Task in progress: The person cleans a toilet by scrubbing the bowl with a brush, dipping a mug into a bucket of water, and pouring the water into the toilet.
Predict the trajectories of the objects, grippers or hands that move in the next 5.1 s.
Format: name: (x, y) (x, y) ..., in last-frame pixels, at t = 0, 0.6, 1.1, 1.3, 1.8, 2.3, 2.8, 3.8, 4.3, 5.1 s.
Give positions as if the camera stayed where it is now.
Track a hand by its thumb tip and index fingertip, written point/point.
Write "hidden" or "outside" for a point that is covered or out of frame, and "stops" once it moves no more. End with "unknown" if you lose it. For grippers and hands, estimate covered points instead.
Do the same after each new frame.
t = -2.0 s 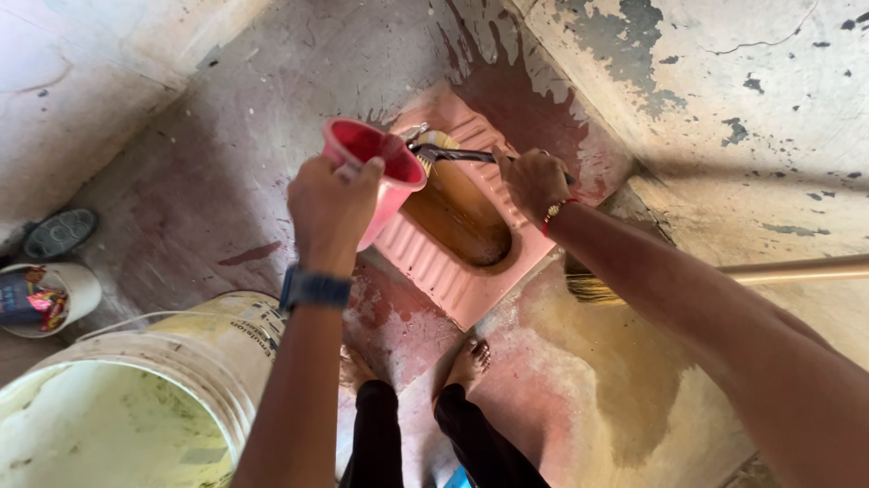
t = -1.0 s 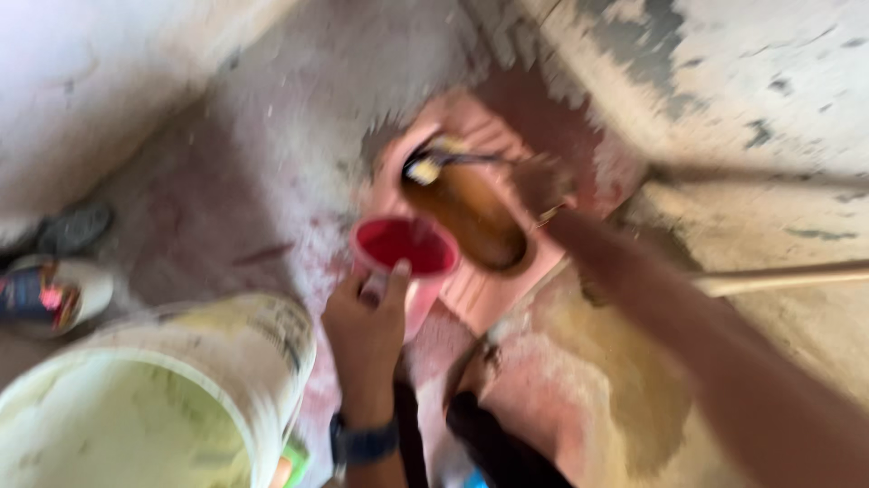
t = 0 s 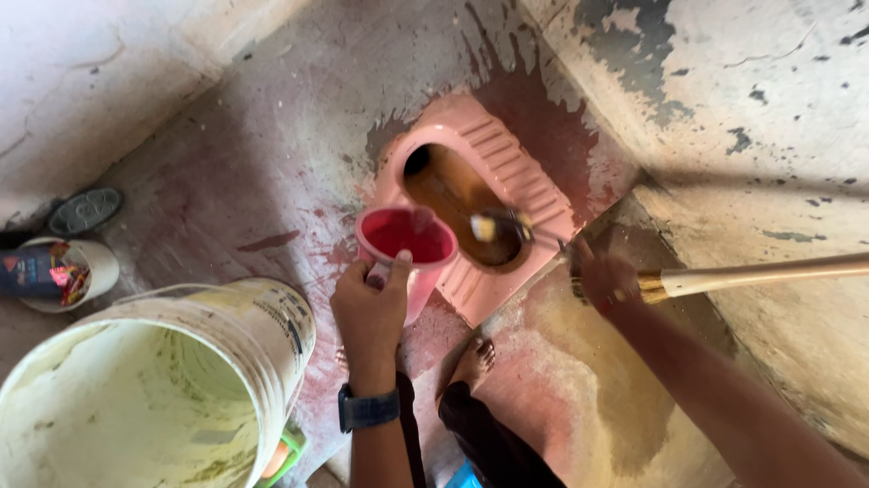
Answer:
pink plastic mug: (409, 252) (440, 245) (444, 204) (428, 207) (407, 242) (416, 245) (412, 211) (443, 164) (436, 166) (438, 196)
dark-handled toilet brush with yellow and white bristles: (527, 232) (555, 276) (481, 194) (470, 170) (500, 217) (498, 184) (492, 193) (486, 206) (497, 168) (491, 177)
left hand: (405, 253)/(387, 269) (439, 248)/(418, 265) (443, 209)/(414, 222) (430, 213)/(400, 228) (407, 251)/(381, 278) (417, 258)/(396, 273) (408, 212)/(385, 217) (460, 131)/(443, 121) (444, 128)/(424, 126) (455, 162)/(423, 151)
right hand: (590, 264)/(581, 238) (567, 350)/(580, 321) (490, 266)/(503, 247) (495, 251)/(508, 228) (509, 287)/(516, 264) (505, 262)/(517, 233) (519, 269)/(518, 244) (476, 265)/(493, 239) (484, 235)/(499, 210) (478, 244)/(495, 216)

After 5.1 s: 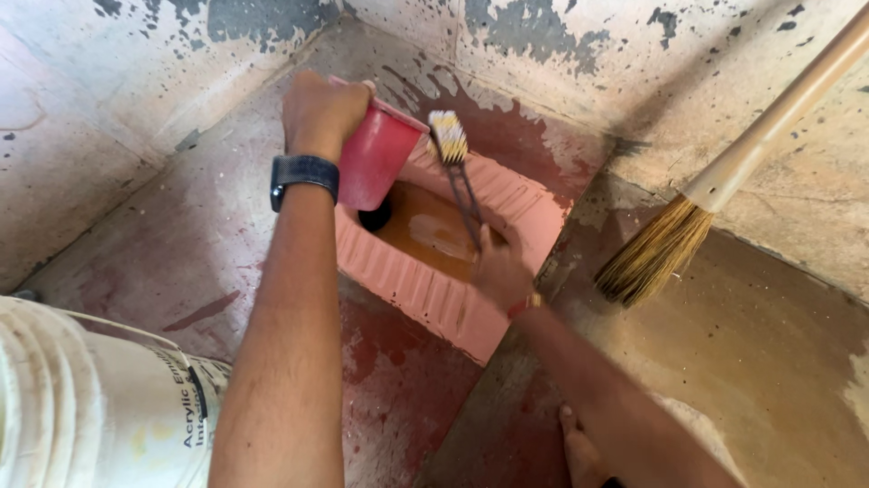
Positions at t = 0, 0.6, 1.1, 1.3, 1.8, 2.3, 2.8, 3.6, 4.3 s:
pink plastic mug: (376, 153) (373, 174) (326, 172) (317, 165) (330, 205) (328, 205) (330, 211) (331, 195) (341, 197)
dark-handled toilet brush with yellow and white bristles: (460, 184) (471, 188) (477, 180) (460, 205) (470, 194) (468, 178) (457, 181) (463, 211) (462, 185)
left hand: (367, 88)/(343, 104) (366, 110)/(352, 122) (305, 107)/(282, 121) (300, 105)/(290, 115) (304, 145)/(300, 164) (308, 151)/(304, 170) (313, 154)/(308, 173) (313, 141)/(306, 163) (327, 150)/(323, 169)
right hand: (477, 266)/(487, 233) (485, 253)/(497, 219) (492, 250)/(504, 217) (484, 279)/(495, 245) (480, 256)/(494, 224) (482, 250)/(493, 219) (470, 253)/(480, 220) (476, 279)/(487, 247) (481, 254)/(489, 228)

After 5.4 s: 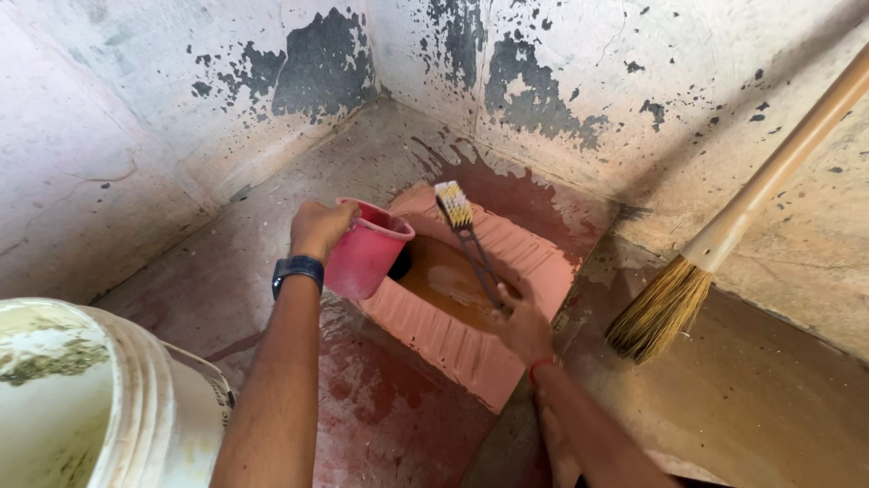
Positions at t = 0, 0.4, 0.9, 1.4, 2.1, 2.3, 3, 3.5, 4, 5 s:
dark-handled toilet brush with yellow and white bristles: (472, 248) (465, 267) (486, 247) (478, 246) (464, 246) (475, 223) (474, 239) (483, 250) (502, 245) (508, 266)
left hand: (356, 208)/(350, 224) (357, 205)/(351, 221) (357, 208)/(352, 222) (358, 208)/(353, 224) (340, 208)/(334, 223) (344, 210)/(337, 227) (341, 206)/(336, 223) (347, 207)/(341, 222) (348, 206)/(345, 217) (371, 198)/(366, 214)
right hand: (500, 308)/(507, 287) (492, 313)/(486, 300) (509, 301)/(523, 282) (501, 293)/(506, 267) (501, 307)/(503, 279) (502, 283)/(505, 264) (502, 303)/(507, 278) (521, 313)/(524, 294) (535, 311)/(540, 296) (539, 343)/(546, 312)

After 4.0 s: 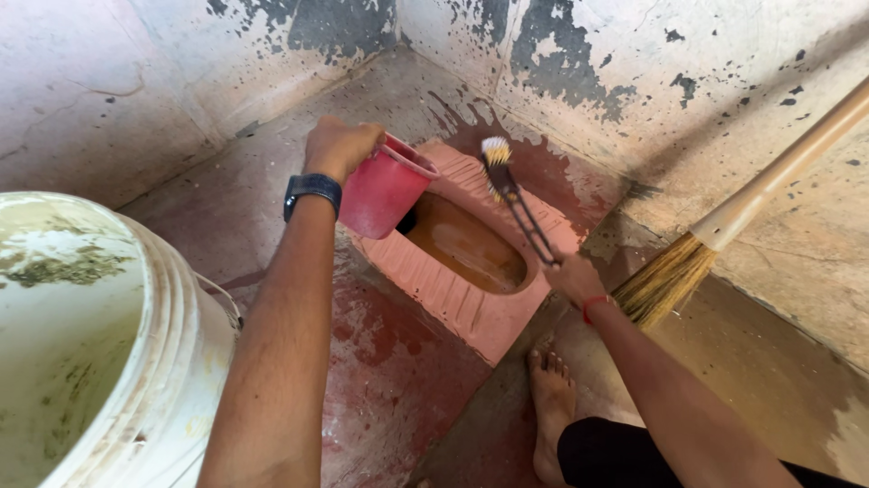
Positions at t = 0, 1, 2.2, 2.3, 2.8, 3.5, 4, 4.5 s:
pink plastic mug: (386, 187) (404, 185) (413, 189) (414, 187) (420, 187) (436, 198) (444, 220) (452, 234)
dark-handled toilet brush with yellow and white bristles: (517, 202) (523, 222) (527, 268) (527, 262) (565, 246) (577, 283) (512, 331) (532, 315)
left hand: (376, 138)/(370, 151) (399, 132)/(392, 150) (413, 137)/(405, 152) (415, 138)/(408, 154) (419, 139)/(412, 154) (441, 141)/(424, 158) (446, 173)/(432, 188) (471, 190)/(459, 190)
right hand: (544, 269)/(550, 255) (547, 298)/(556, 270) (527, 346)/(549, 319) (529, 346)/(552, 315) (570, 327)/(592, 302) (644, 357)/(629, 322) (584, 414)/(576, 376) (601, 404)/(595, 370)

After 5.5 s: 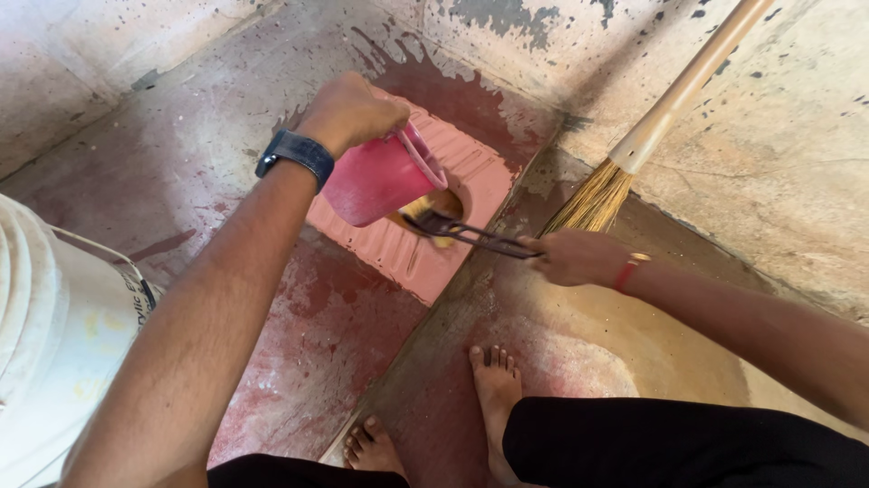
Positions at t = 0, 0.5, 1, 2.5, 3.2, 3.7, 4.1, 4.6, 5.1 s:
pink plastic mug: (383, 175) (393, 174) (387, 171) (374, 185) (397, 192) (440, 187) (411, 212) (368, 195) (168, 238)
dark-handled toilet brush with yellow and white bristles: (468, 235) (478, 193) (459, 224) (495, 189) (478, 228) (514, 221) (499, 234) (466, 243) (432, 224)
left hand: (400, 115)/(386, 130) (407, 107)/(381, 111) (403, 109)/(380, 111) (380, 127)/(366, 123) (416, 135)/(404, 132) (464, 135)/(454, 130) (433, 166)/(423, 157) (368, 132)/(354, 122) (58, 205)/(109, 260)
right hand: (531, 262)/(525, 243) (524, 189)/(533, 184) (512, 233)/(541, 237) (576, 190)/(546, 172) (533, 243)/(525, 232) (560, 243)/(556, 222) (548, 258)/(542, 236) (518, 273)/(516, 256) (483, 244)/(487, 245)

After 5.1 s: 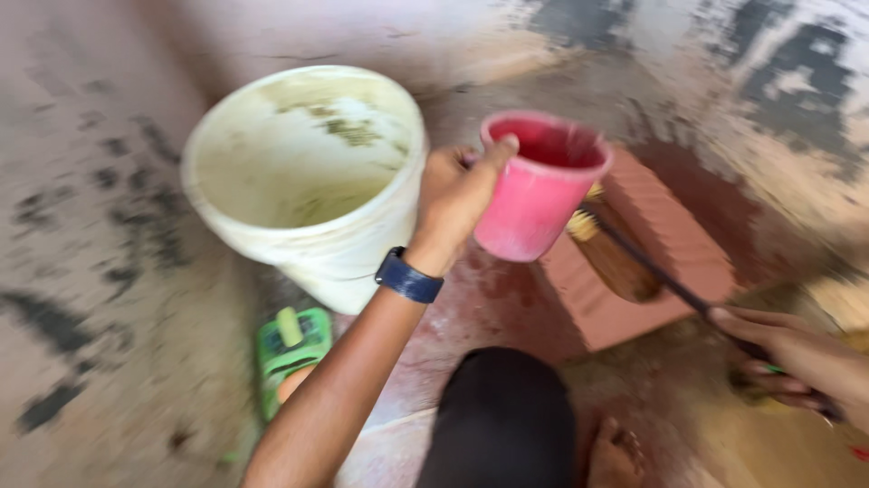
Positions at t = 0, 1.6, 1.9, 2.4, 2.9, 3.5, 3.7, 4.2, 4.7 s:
pink plastic mug: (538, 184) (373, 257) (382, 242) (334, 239) (371, 188) (433, 57) (544, 111) (545, 228) (551, 228)
dark-handled toilet brush with yellow and white bristles: (665, 278) hidden hidden hidden hidden (667, 273) (638, 304) (630, 325) (662, 324)
left hand: (508, 142)/(497, 182) (375, 216)/(375, 231) (373, 209)/(373, 216) (363, 210)/(352, 219) (348, 162)/(349, 177) (355, 1)/(360, 24) (488, 51)/(484, 82) (562, 189)/(546, 188) (568, 188)/(554, 192)

